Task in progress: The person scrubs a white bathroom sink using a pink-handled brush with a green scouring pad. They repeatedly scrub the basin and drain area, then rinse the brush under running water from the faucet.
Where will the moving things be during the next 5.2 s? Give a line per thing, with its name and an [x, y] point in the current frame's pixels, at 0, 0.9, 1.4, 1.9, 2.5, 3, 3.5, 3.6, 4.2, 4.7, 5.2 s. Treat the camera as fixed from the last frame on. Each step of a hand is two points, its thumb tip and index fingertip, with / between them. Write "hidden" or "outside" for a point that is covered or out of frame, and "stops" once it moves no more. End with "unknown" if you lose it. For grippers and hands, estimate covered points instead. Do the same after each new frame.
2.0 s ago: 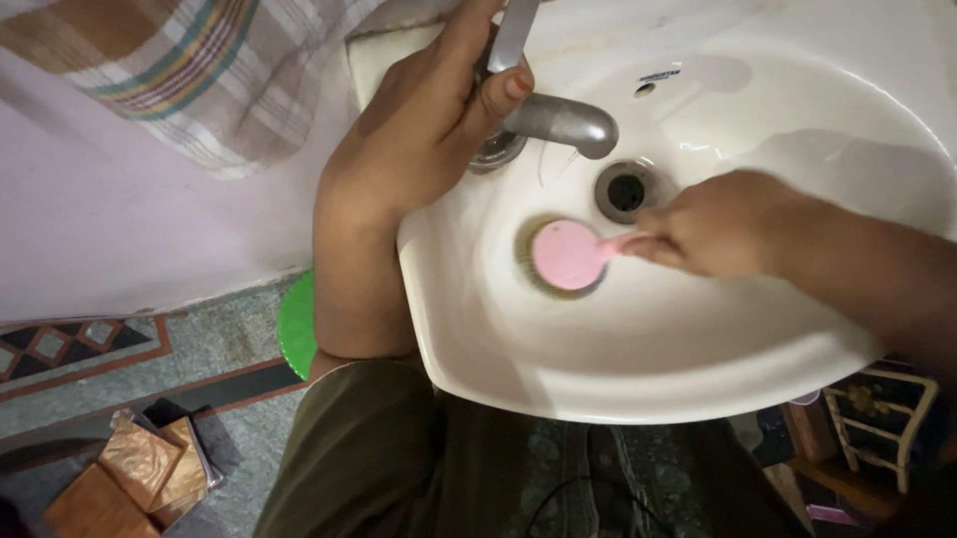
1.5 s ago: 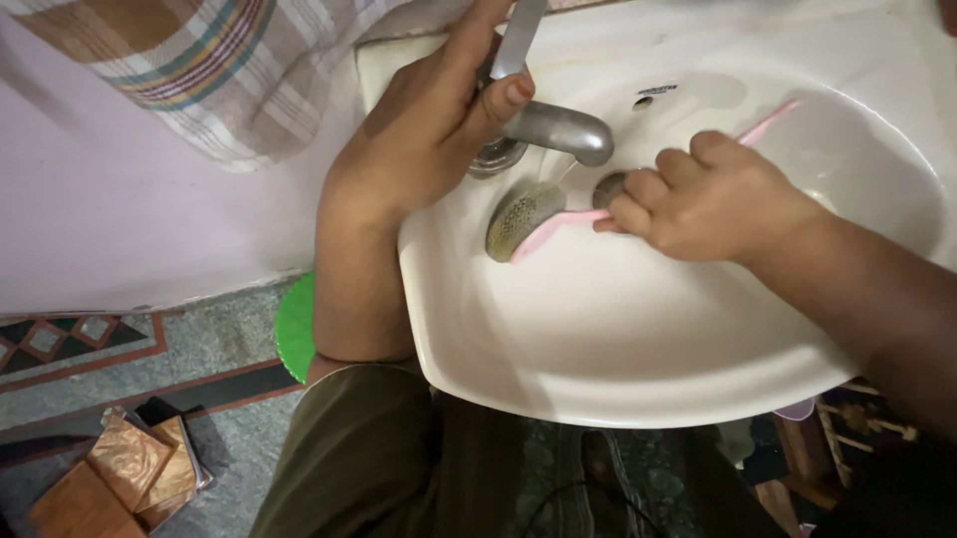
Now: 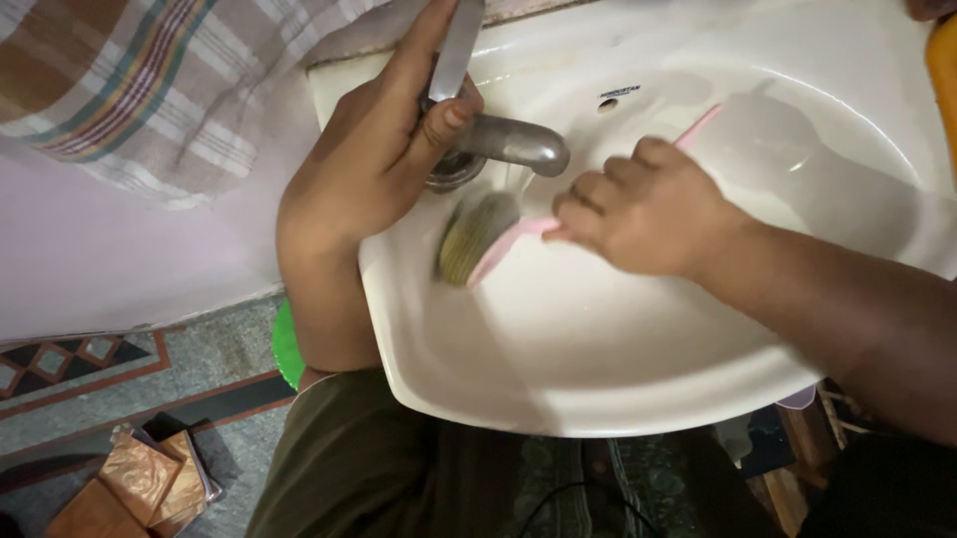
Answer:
pink-handled scrub brush: [511, 235] [606, 184] [577, 181] [567, 196] [573, 179] [646, 258] [581, 282] [643, 251] [542, 224] [571, 224] [642, 223]
right hand: [560, 230]/[589, 200] [689, 158]/[712, 127] [656, 163]/[679, 160] [636, 190]/[653, 189] [671, 218]/[670, 193] [737, 237]/[747, 236] [676, 268]/[691, 277] [726, 247]/[732, 247] [634, 225]/[648, 191] [648, 235]/[655, 230] [717, 257]/[736, 262]

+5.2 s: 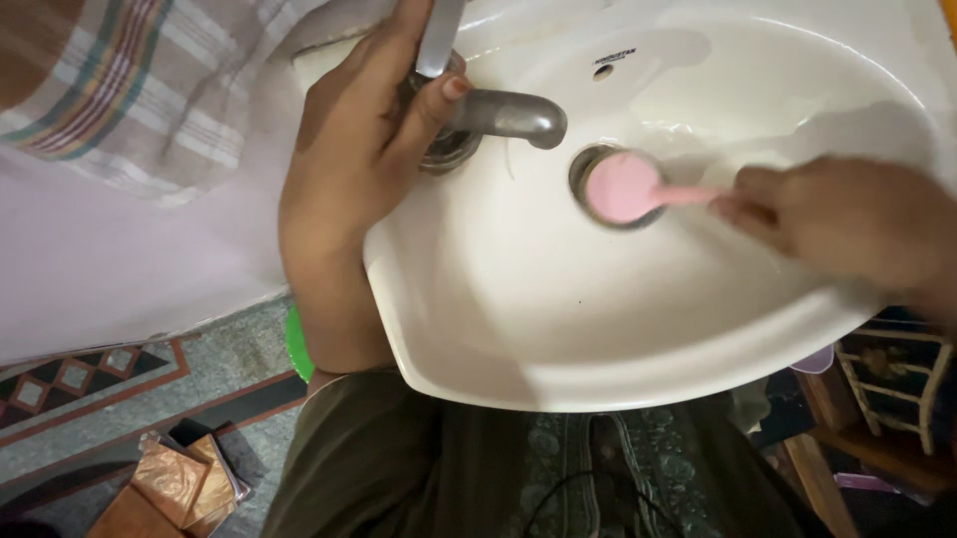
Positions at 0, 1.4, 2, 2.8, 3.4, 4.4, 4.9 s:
pink-handled scrub brush: [652, 194] [579, 235] [615, 220] [806, 148] [747, 260] [657, 159] [614, 154]
metal faucet lever: [440, 33] [434, 35] [439, 32] [444, 29] [439, 31] [433, 17] [427, 19]
right hand: [734, 223]/[754, 227] [672, 245]/[695, 251] [711, 229]/[717, 226] [691, 198]/[686, 180] [723, 268]/[708, 237] [784, 183]/[746, 158] [741, 168]/[688, 145]

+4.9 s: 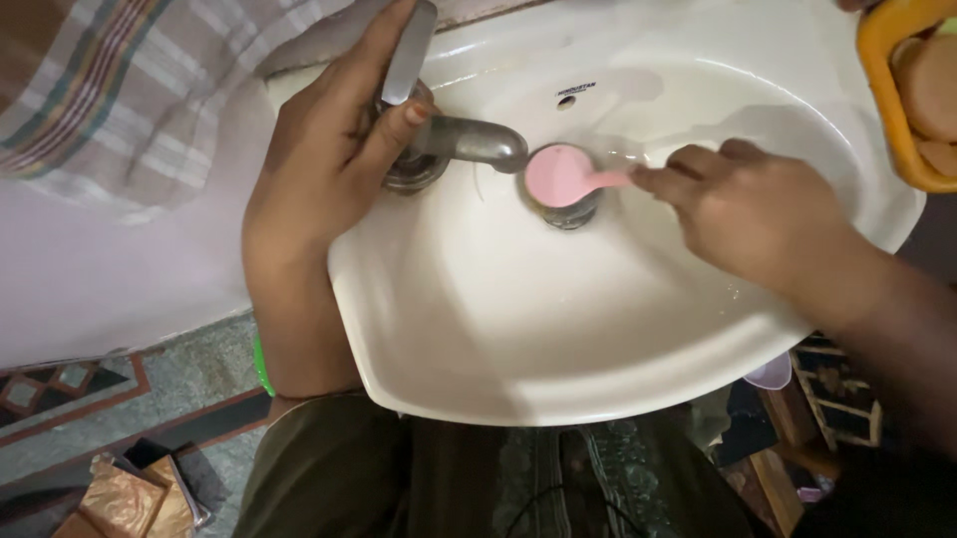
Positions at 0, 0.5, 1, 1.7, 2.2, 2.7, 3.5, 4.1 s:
pink-handled scrub brush: [586, 179] [610, 175] [675, 186] [599, 167] [701, 155] [596, 179] [548, 298] [511, 257]
right hand: [702, 195]/[654, 173] [712, 188]/[681, 170] [752, 201]/[721, 171] [714, 174]/[671, 154] [749, 171]/[705, 152] [674, 197]/[645, 172] [652, 277]/[622, 267] [615, 237]/[579, 232]

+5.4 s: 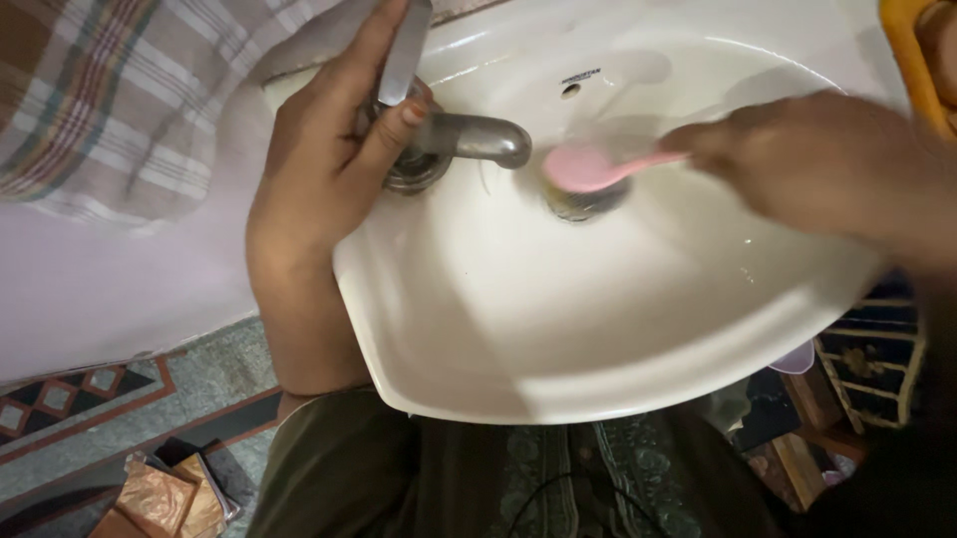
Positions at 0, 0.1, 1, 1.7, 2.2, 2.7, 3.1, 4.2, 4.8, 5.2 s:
pink-handled scrub brush: [609, 173] [697, 146] [672, 242] [678, 196] [722, 161] [638, 154] [583, 261] [543, 207] [555, 208] [551, 209]
metal faucet lever: [404, 51] [408, 52] [412, 53] [414, 58] [445, 108] [441, 97] [442, 103] [434, 91] [414, 93] [406, 87]
left hand: [429, 108]/[388, 1] [429, 114]/[392, 3] [435, 112]/[398, 11] [435, 113]/[401, 16] [421, 105]/[432, 71] [434, 107]/[434, 76] [438, 114]/[435, 86] [434, 113]/[420, 67] [413, 106]/[407, 78] [417, 102]/[408, 72]
right hand: [707, 174]/[674, 152] [754, 158]/[718, 132] [739, 230]/[702, 212] [749, 199]/[702, 181] [742, 168]/[686, 141] [727, 183]/[663, 152] [654, 268]/[621, 250] [596, 216]/[606, 191] [605, 197]/[626, 188] [599, 201]/[614, 185]

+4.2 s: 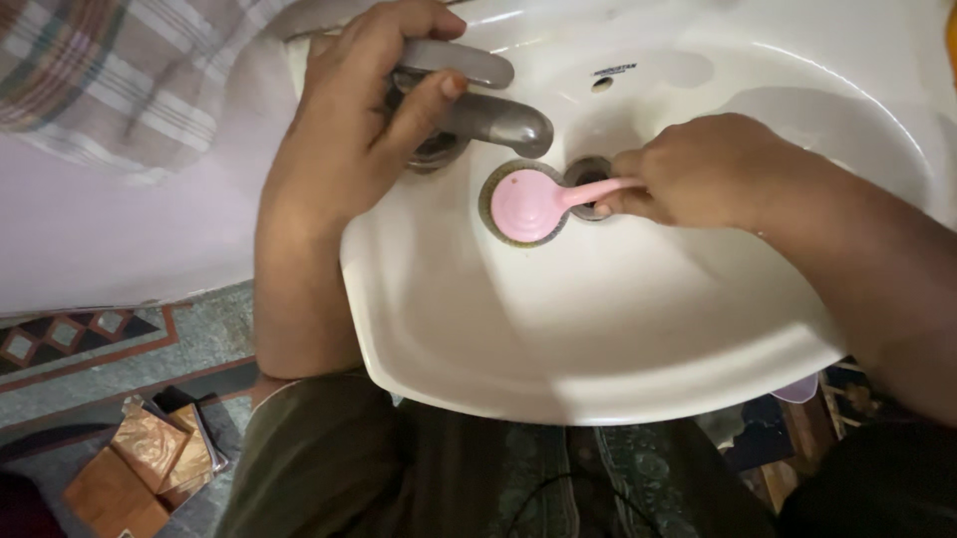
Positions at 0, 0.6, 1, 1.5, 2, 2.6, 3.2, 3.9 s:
pink-handled scrub brush: [556, 200] [569, 203] [564, 204] [565, 206] [579, 205] [580, 181] [557, 200] [548, 131]
metal faucet lever: [456, 61] [435, 62] [428, 55] [422, 51] [432, 51] [426, 50] [433, 53] [438, 52]
left hand: [453, 85]/[443, 34] [432, 76]/[429, 45] [437, 73]/[431, 39] [448, 67]/[434, 40] [458, 73]/[440, 39] [436, 70]/[428, 37] stops
right hand: [610, 216]/[624, 192] [622, 197]/[646, 190] [616, 201]/[634, 186] [614, 211]/[629, 190] [617, 226]/[641, 209] [611, 221]/[623, 207] [590, 240]/[625, 237] [615, 151]/[626, 126]

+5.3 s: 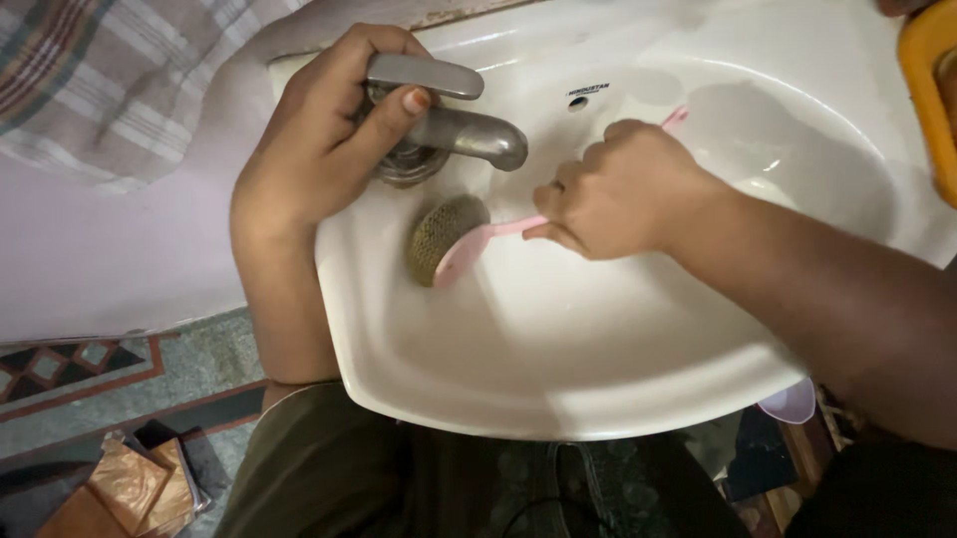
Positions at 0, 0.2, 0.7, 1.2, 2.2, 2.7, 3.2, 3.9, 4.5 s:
pink-handled scrub brush: [478, 236] [541, 153] [480, 234] [528, 163] [480, 233] [549, 152] [608, 88] [618, 52] [621, 112]
right hand: [558, 201]/[596, 184] [588, 165]/[631, 147] [566, 204]/[601, 192] [585, 165]/[624, 143] [564, 189]/[598, 173] [629, 151]/[641, 130] [670, 127]/[684, 108] [668, 112]/[704, 95] [687, 139]/[711, 124]

